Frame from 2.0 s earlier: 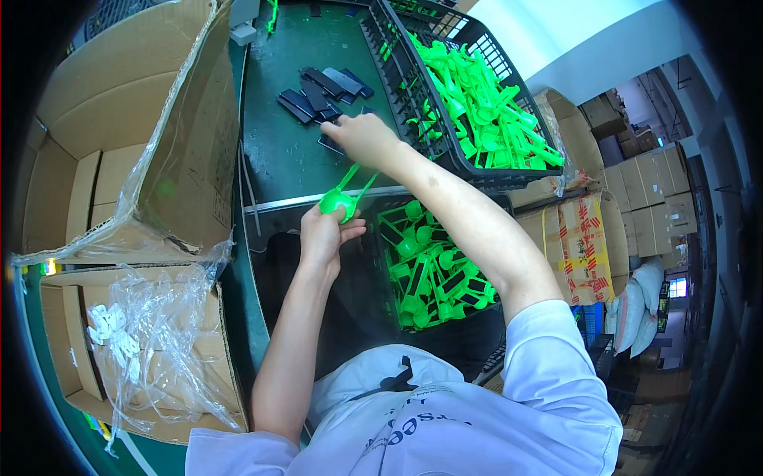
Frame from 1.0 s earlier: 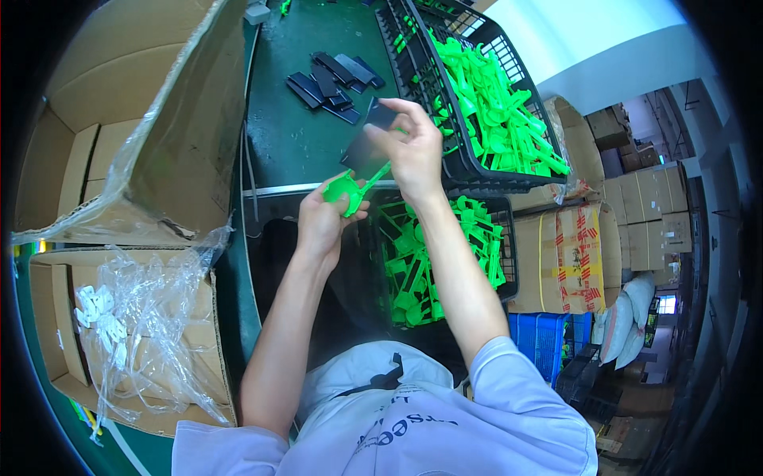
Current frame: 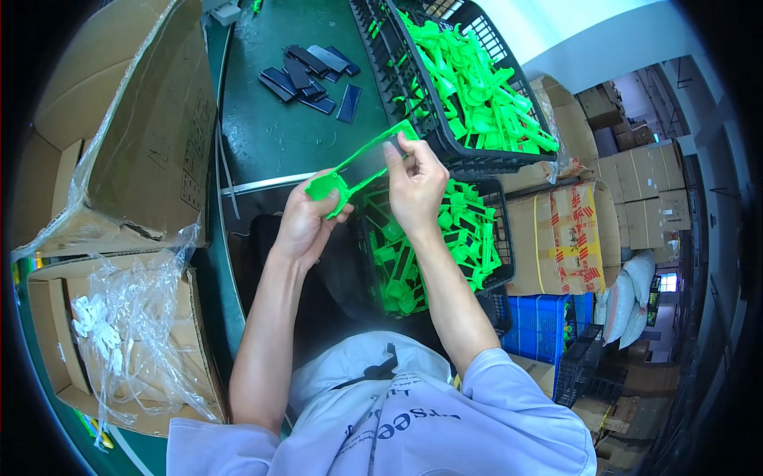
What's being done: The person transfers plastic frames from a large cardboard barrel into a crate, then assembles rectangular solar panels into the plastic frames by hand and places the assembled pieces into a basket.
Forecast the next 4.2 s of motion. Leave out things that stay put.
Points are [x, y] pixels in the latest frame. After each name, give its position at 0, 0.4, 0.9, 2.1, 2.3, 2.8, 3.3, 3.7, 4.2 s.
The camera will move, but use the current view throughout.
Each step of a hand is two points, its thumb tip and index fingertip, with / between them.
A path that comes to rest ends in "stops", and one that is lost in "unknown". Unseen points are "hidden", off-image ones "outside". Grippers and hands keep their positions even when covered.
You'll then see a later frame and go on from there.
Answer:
green plastic frame: [361, 167] [375, 187] [368, 191] hidden hidden hidden hidden hidden hidden
dark rectangular solar panel: [368, 164] [378, 186] [376, 189] hidden hidden hidden hidden hidden hidden
green plastic frame: hidden hidden hidden [473, 91] [422, 71] [340, 171] [329, 164] [349, 170] [365, 171]
dark rectangular solar panel: [349, 102] [349, 102] [349, 102] [349, 102] [349, 102] [350, 92] [351, 84] [382, 129] [373, 170]
left hand: [336, 189]/[342, 175] [344, 197]/[347, 190] [354, 193]/[347, 194] [354, 180]/[360, 174] [314, 158]/[347, 161] [321, 183]/[329, 181] [309, 180]/[317, 175] [330, 180]/[339, 171] [343, 187]/[349, 174]
right hand: [386, 149]/[395, 147] [411, 171]/[429, 165] [389, 187]/[410, 165] [490, 104]/[499, 101] [471, 87]/[470, 85] [343, 94]/[360, 91] [346, 86]/[353, 91] [372, 141]/[385, 125] [388, 159]/[401, 155]

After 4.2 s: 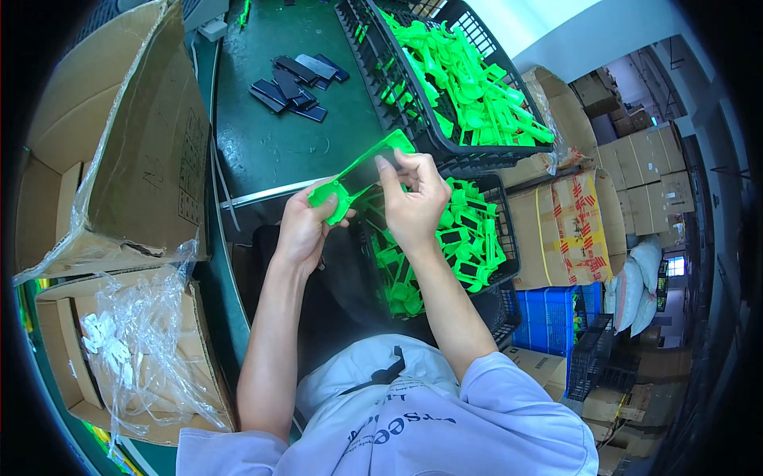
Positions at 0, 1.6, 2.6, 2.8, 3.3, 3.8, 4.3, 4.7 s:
green plastic frame: [360, 175] [371, 204] hidden hidden hidden hidden hidden hidden
dark rectangular solar panel: [365, 174] [381, 204] hidden hidden hidden hidden hidden hidden
green plastic frame: hidden hidden hidden hidden [472, 104] [413, 112] [342, 176] [345, 176]
dark rectangular solar panel: hidden hidden hidden hidden hidden [260, 94] [257, 91] [267, 69]
left hand: [339, 192]/[345, 179] [359, 209]/[349, 211] [390, 250]/[378, 209] [378, 233]/[371, 205] [378, 216]/[376, 196] [327, 175]/[340, 158] [323, 192]/[327, 185] [324, 191]/[328, 183]
right hand: [380, 162]/[393, 157] [396, 202]/[422, 197] [522, 102]/[530, 113] [476, 92]/[486, 85] [479, 102]/[479, 91] [380, 152]/[408, 134] [269, 99]/[273, 90] [279, 81]/[281, 66]

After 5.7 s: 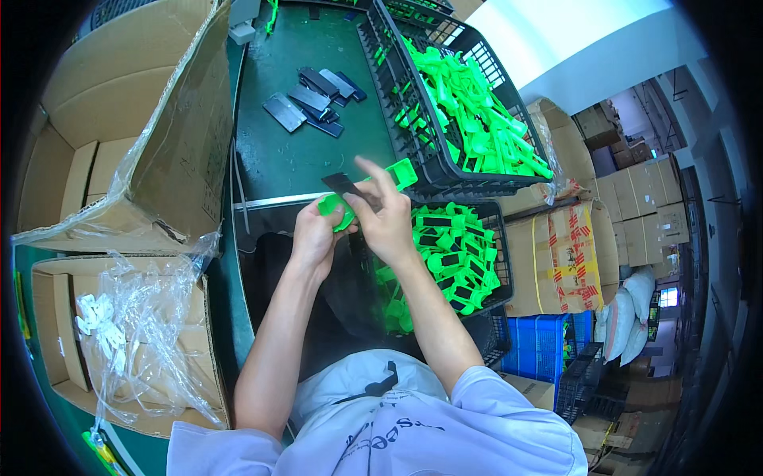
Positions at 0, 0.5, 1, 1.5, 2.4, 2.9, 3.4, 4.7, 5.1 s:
green plastic frame: [364, 194] [360, 192] [363, 187] [367, 190] [369, 192] [364, 189] [386, 215] hidden hidden
dark rectangular solar panel: [349, 192] [374, 191] [374, 183] [373, 187] [376, 189] [369, 187] [393, 214] hidden hidden
left hand: [341, 204]/[349, 199] [340, 201]/[344, 192] [346, 204]/[348, 198] [351, 208]/[351, 199] [349, 207]/[350, 198] [346, 210]/[349, 200] [354, 223]/[357, 217] [396, 270]/[388, 230] [380, 242]/[375, 216]
right hand: [352, 194]/[357, 162] [378, 188]/[385, 164] [388, 176]/[398, 167] [393, 175]/[396, 173] [396, 177]/[403, 169] [389, 177]/[398, 170] [413, 211]/[432, 196] [512, 147]/[513, 146] [458, 130]/[465, 115]

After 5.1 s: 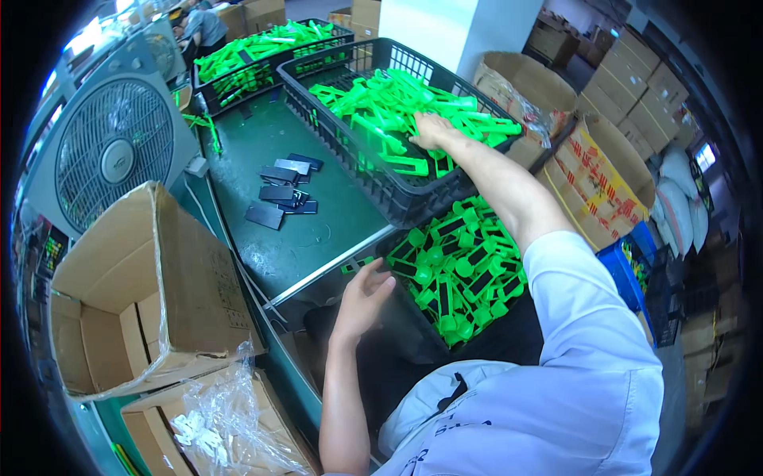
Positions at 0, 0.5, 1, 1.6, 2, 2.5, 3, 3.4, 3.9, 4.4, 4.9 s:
green plastic frame: hidden [414, 109] [323, 252] [342, 254] [345, 246] [355, 243] [358, 254] [375, 258] [372, 266] hidden hidden
dark rectangular solar panel: hidden hidden hidden [271, 217] [337, 224] [348, 247] [361, 250] [379, 256] [376, 263] hidden hidden
left hand: [390, 282]/[378, 261] [364, 260]/[347, 242] [323, 262]/[309, 250] [335, 267]/[328, 257] [338, 266]/[338, 253] [346, 266]/[345, 251] [348, 271]/[348, 260] [356, 272]/[356, 267] [367, 270]/[365, 273] [409, 302]/[397, 253] [373, 262]/[374, 247]
right hand: [417, 140]/[416, 122] [421, 122]/[422, 127] [271, 225]/[288, 217] [284, 227]/[291, 210] [339, 209]/[339, 192] [353, 230]/[355, 217] [375, 230]/[379, 224] [397, 239]/[408, 222] [384, 250]/[389, 235] [469, 141]/[481, 140] [443, 112]/[445, 108]

